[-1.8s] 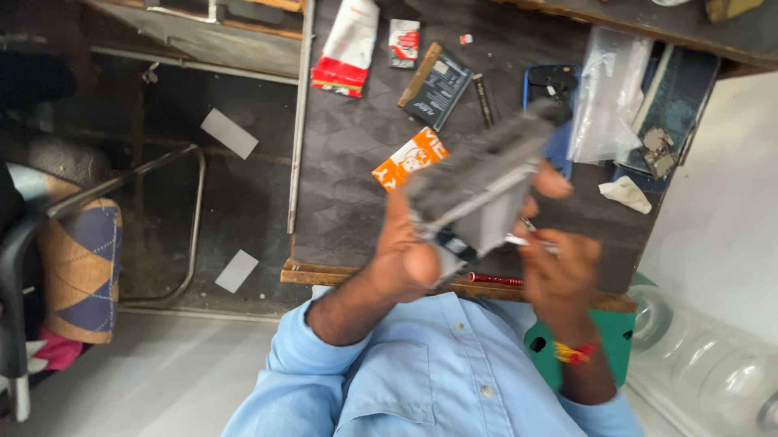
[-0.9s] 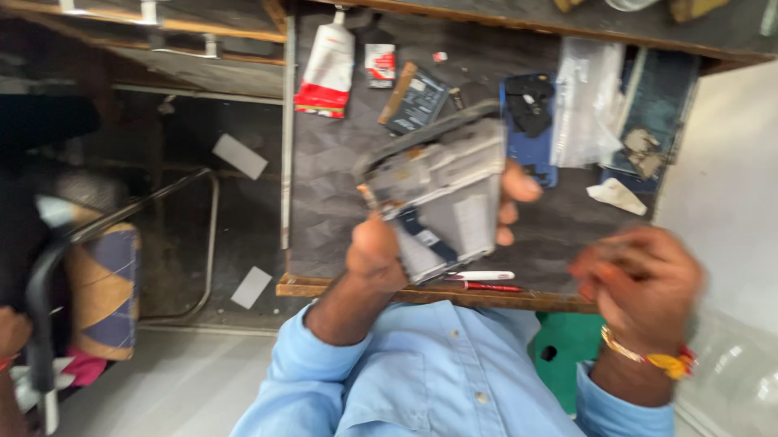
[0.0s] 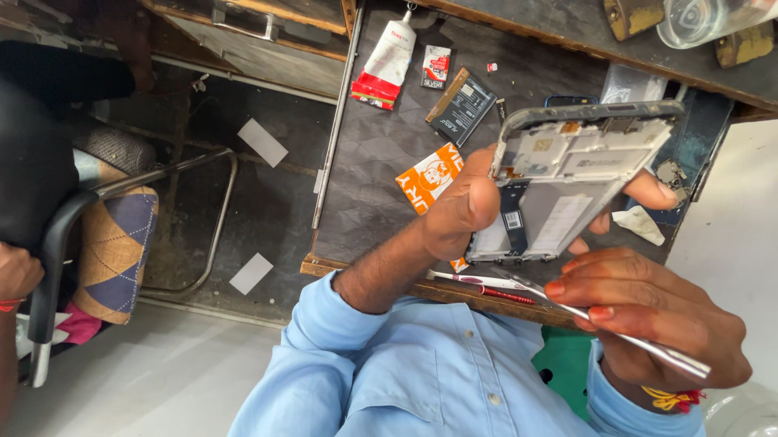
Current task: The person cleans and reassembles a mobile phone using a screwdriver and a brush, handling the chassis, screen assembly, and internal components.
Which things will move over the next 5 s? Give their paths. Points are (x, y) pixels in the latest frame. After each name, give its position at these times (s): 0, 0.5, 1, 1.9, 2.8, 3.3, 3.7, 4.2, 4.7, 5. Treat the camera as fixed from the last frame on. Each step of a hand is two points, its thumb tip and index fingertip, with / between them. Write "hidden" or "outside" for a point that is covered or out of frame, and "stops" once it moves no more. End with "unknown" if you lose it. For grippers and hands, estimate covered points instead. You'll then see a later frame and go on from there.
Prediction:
silver phone chassis with black flex cable: (562, 185) (563, 183) (560, 163) (498, 101) (507, 107) (508, 106) (479, 96) (474, 103) stops
thin silver metal scalpel: (602, 319) (595, 318) (585, 266) (541, 164) (538, 175) (548, 168) (555, 206) (537, 229) stops
left hand: (473, 196)/(612, 166) (479, 189)/(611, 154) (486, 162)/(599, 146) (436, 57)/(535, 81) (443, 71)/(541, 86) (445, 73)/(540, 84) (414, 48)/(508, 53) (403, 64)/(491, 58) (405, 62)/(494, 63) (408, 62)/(499, 69)
right hand: (583, 298)/(610, 299) (574, 302)/(605, 291) (576, 257)/(588, 257) (539, 169)/(552, 157) (530, 174)/(541, 174) (542, 170)/(555, 160) (551, 205)/(575, 196) (531, 223)/(552, 222) stops

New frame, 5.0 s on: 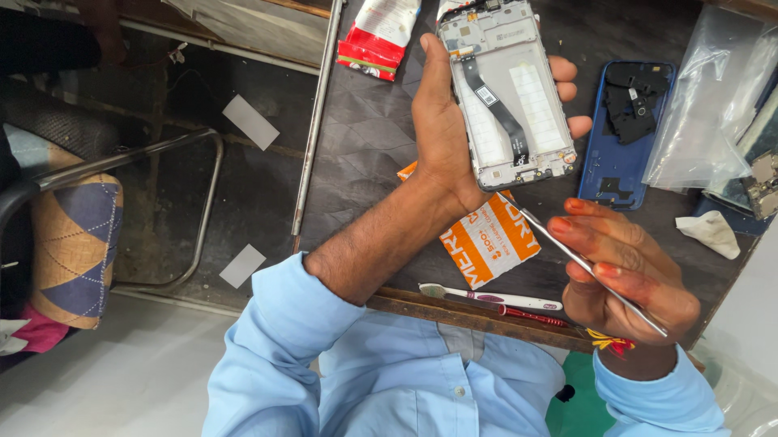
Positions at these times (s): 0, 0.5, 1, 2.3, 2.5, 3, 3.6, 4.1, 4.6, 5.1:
silver phone chassis with black flex cable: (507, 95) (505, 95) (516, 89) (593, 137) (592, 134) (595, 132) (577, 125) (584, 132) (589, 130) (589, 128)
thin silver metal scalpel: (583, 263) (586, 261) (633, 254) (606, 296) (607, 295) (620, 295) (650, 310) (618, 286) (613, 285) (609, 289)
left hand: (417, 39)/(538, 47) (416, 41)/(536, 46) (431, 27)/(558, 47) (506, 87)/(635, 121) (506, 81)/(635, 116) (509, 78)/(639, 110) (485, 78)/(621, 105) (497, 81)/(631, 111) (504, 80)/(624, 114) (506, 78)/(631, 107)
right hand: (572, 255)/(602, 257) (578, 256)/(612, 252) (629, 261)/(668, 248) (581, 288)/(622, 279) (582, 281)/(624, 278) (596, 283)/(631, 276) (620, 300)/(627, 285) (601, 278)/(623, 265) (589, 276)/(618, 264) (581, 282)/(614, 265)

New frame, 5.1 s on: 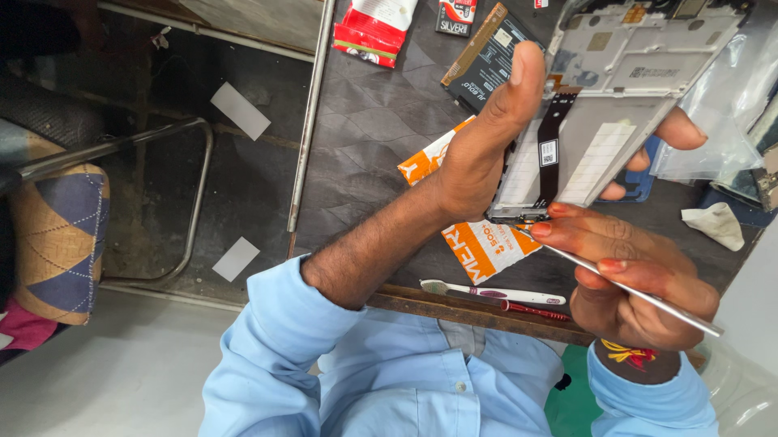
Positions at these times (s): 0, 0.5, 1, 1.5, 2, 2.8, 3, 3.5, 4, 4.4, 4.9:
silver phone chassis with black flex cable: (601, 112) (598, 107) (600, 107) (575, 89) (568, 94) (564, 89) (571, 93) (572, 97) (568, 98) (576, 102) (580, 101)
thin silver metal scalpel: (614, 280) (612, 276) (620, 278) (585, 265) (564, 258) stops
red precision screwdriver: (541, 312) (541, 312) (541, 312) (541, 312) (549, 304) (540, 319) (546, 328) (637, 213) (614, 222) (610, 218) (607, 218)
left hand: (513, 56)/(644, 90) (513, 54)/(646, 92) (514, 50)/(647, 94) (466, 30)/(620, 67) (461, 34)/(612, 71) (465, 36)/(620, 50) (472, 42)/(623, 61) (478, 49)/(621, 60) (470, 56)/(615, 67) (487, 58)/(612, 86) (490, 60)/(614, 90)
right hand: (589, 275)/(625, 257) (594, 275)/(631, 258) (600, 273)/(639, 254) (554, 239)/(564, 230) (537, 332)/(550, 305) (529, 339)/(538, 308) (551, 341)/(544, 319) (632, 214)/(693, 206) (613, 223)/(672, 216) (606, 213)/(664, 214) (602, 219)/(661, 219)

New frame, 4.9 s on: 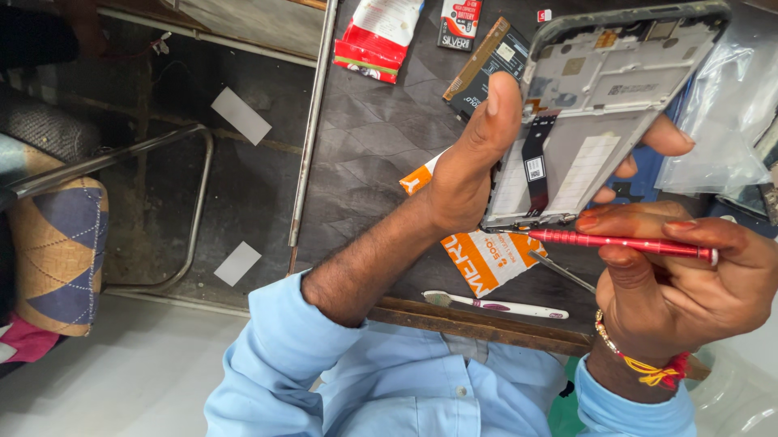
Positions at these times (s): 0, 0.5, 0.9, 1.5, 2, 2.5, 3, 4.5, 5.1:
silver phone chassis with black flex cable: (586, 123) (587, 126) (588, 124) (589, 123) (590, 122) (593, 121) (580, 107) (528, 119) (523, 114)
red precision screwdriver: (614, 243) (610, 244) (620, 243) (619, 239) (620, 236) (615, 235) (618, 231) (651, 262) (613, 269)
left hand: (493, 81)/(621, 110) (491, 84)/(624, 108) (491, 83)/(621, 110) (498, 84)/(621, 116) (501, 78)/(620, 113) (510, 76)/(621, 111) (504, 66)/(618, 90) (454, 44)/(566, 64) (447, 46)/(557, 63)
right hand: (608, 239)/(670, 240) (607, 242)/(669, 237) (619, 228)/(679, 239) (618, 230)/(675, 235) (619, 229)/(680, 226) (613, 228)/(671, 230) (618, 229)/(682, 217) (639, 260)/(683, 247) (621, 285)/(667, 264)

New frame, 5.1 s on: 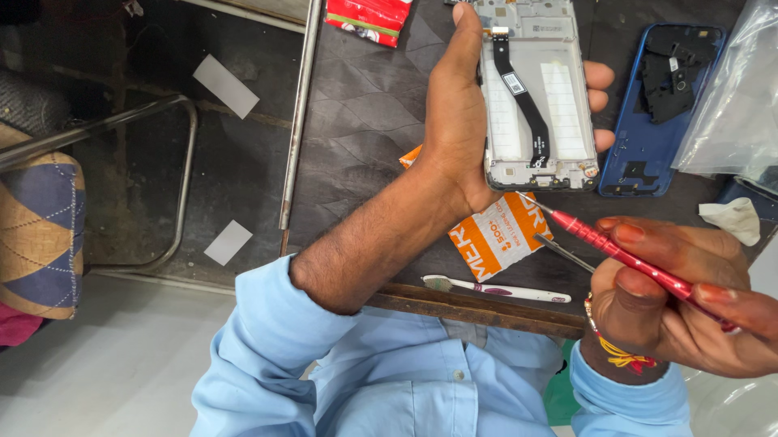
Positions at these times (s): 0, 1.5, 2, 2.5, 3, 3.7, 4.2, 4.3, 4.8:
silver phone chassis with black flex cable: (535, 90) (536, 90) (526, 83) (533, 82) (520, 72) (478, 61) (490, 69) (489, 68) (505, 78)
red precision screwdriver: (630, 261) (624, 262) (624, 247) (656, 226) (629, 236) (617, 279) stops
white and purple toothbrush: (497, 290) (497, 290) (497, 290) (497, 290) (497, 290) (500, 293) (566, 262) (566, 243) (580, 220)
left hand: (454, 12)/(575, 32) (455, 11)/(576, 29) (442, 7)/(568, 22) outside outside outside (394, 13)/outside (393, 14)/outside (409, 14)/outside
right hand: (640, 279)/(688, 256) (630, 276)/(681, 257) (590, 224)/(633, 216) (635, 245)/(645, 216) (600, 249)/(605, 222) (494, 321)/(508, 287) (569, 264)/(581, 249) (572, 246)/(585, 231) (587, 222)/(593, 201)

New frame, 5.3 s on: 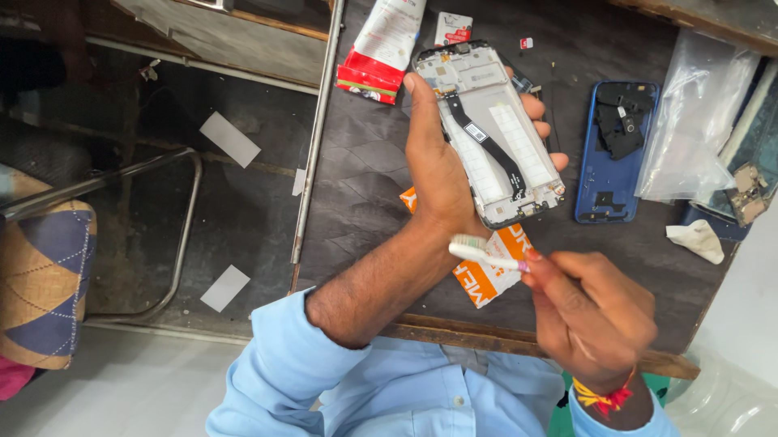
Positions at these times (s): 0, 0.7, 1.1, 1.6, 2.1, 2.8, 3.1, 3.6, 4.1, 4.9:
white and purple toothbrush: (523, 266) (544, 275) (558, 280) (555, 269) (547, 311) (547, 301) (556, 307) (553, 303) (556, 316) (557, 303)
left hand: (403, 81)/(506, 73) (400, 93)/(504, 68) (400, 110)/(488, 67) (420, 134)/(495, 73) (413, 126)/(492, 72) (432, 148)/(494, 78) (423, 142)/(488, 74) (432, 146)/(492, 78) (417, 150)/(482, 75) (437, 159)/(491, 77)
right hand: (538, 266)/(545, 253) (546, 275)/(557, 263) (557, 278)/(570, 264) (562, 278)/(570, 262) (541, 328)/(552, 297) (546, 317)/(556, 284) (553, 322)/(563, 290) (550, 324)/(559, 290) (555, 333)/(565, 303) (555, 325)/(564, 290)

